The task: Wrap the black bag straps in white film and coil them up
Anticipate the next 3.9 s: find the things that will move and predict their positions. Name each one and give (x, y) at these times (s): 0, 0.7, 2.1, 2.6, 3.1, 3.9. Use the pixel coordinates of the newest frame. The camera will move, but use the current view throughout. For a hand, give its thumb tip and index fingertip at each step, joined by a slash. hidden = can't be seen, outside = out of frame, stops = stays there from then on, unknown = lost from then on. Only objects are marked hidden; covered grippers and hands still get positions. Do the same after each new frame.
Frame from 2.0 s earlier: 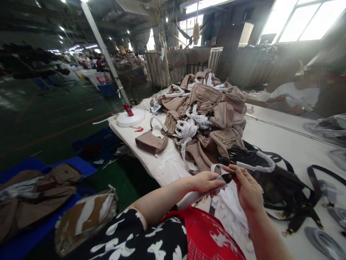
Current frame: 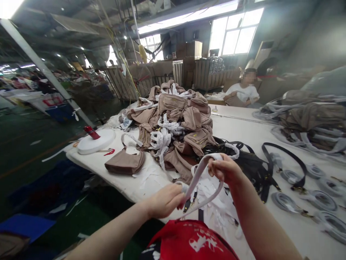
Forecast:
black strap wrapped in white film: (203, 170) (178, 164) (191, 173) (197, 181) (192, 176) (193, 213)
left hand: (188, 193)/(183, 205) (178, 164)/(177, 158) (183, 153)/(194, 171) (190, 170)/(191, 164) (182, 163)/(187, 165) (196, 193)/(197, 201)
right hand: (210, 160)/(208, 167) (186, 216)/(177, 211) (199, 169)/(191, 174) (196, 184)/(201, 185) (192, 180)/(194, 183) (201, 193)/(207, 213)

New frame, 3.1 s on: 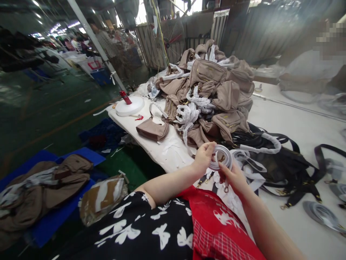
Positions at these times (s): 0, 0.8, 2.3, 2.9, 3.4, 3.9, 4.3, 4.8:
black strap wrapped in white film: (220, 158) (214, 190) (211, 190) (208, 189) (210, 191) (210, 184) (208, 185) (206, 186)
left hand: (214, 143)/(216, 146) (220, 174)/(219, 181) (215, 175)/(218, 176) (215, 175)/(208, 177) (221, 176)/(216, 181) (217, 172)/(211, 176) (213, 171)/(206, 175) (210, 172)/(209, 176)
right hand: (220, 162)/(220, 165) (227, 176)/(228, 195) (235, 178)/(229, 176) (225, 188)/(219, 185) (234, 188)/(227, 188) (262, 193)/(261, 196) (230, 197)/(226, 194) unknown

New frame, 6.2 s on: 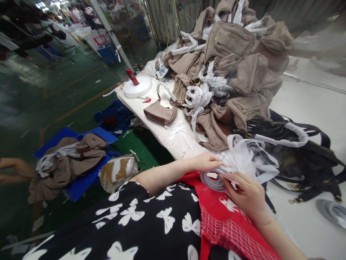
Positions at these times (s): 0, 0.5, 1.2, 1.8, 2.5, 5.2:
short white film strip: (220, 173) (231, 167) (228, 167) (227, 170) (232, 172) hidden
left hand: (222, 165)/(226, 170) (232, 173)/(222, 175) (237, 168)/(222, 171) (228, 168)/(224, 170) (229, 169)/(227, 172) (216, 140)/(213, 126)
right hand: (224, 178)/(222, 176) (227, 163)/(224, 170) (232, 162)/(229, 165) (230, 166)/(230, 168) (233, 165)/(232, 175) (232, 161)/(236, 160)

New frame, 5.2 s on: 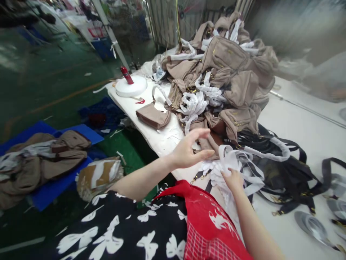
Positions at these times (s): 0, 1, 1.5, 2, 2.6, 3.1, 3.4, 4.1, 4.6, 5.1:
long white film strip: (234, 160) (224, 157) (194, 165) (203, 170) (202, 167) (201, 174) (205, 173) (220, 191) (206, 178) (207, 177)
black strap with gold clasps: hidden hidden hidden hidden (319, 200) (287, 184) (340, 208) (245, 181) (248, 188) (245, 190)
left hand: (210, 153)/(207, 138) (156, 159)/(151, 158) (208, 146)/(210, 151) (216, 158)/(212, 161) (214, 164)/(207, 163) (212, 175)/(203, 176) (222, 178)/(216, 178) (217, 195)/(215, 190) (208, 189)/(206, 181) (207, 186)/(206, 180)
right hand: (223, 171)/(226, 171) (250, 155)/(246, 155) (191, 177)/(190, 184) unknown

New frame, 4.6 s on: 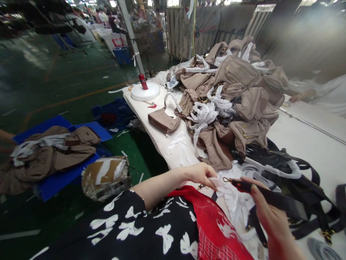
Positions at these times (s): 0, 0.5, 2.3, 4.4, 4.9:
long white film strip: (217, 185) (217, 185) (223, 198) hidden hidden
black strap with gold clasps: (265, 195) (262, 196) (237, 213) hidden hidden
small snips with red ribbon: (151, 105) (151, 105) (151, 105) hidden (198, 133)
left hand: (219, 196)/(216, 188) (218, 194)/(216, 188) (219, 201)/(222, 198) unknown
right hand: (249, 187)/(240, 178) (244, 189)/(235, 183) unknown

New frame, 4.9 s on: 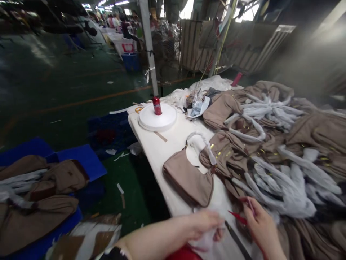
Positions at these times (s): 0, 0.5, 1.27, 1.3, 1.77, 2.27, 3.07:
right hand: (242, 203)/(238, 199) outside outside outside outside outside outside

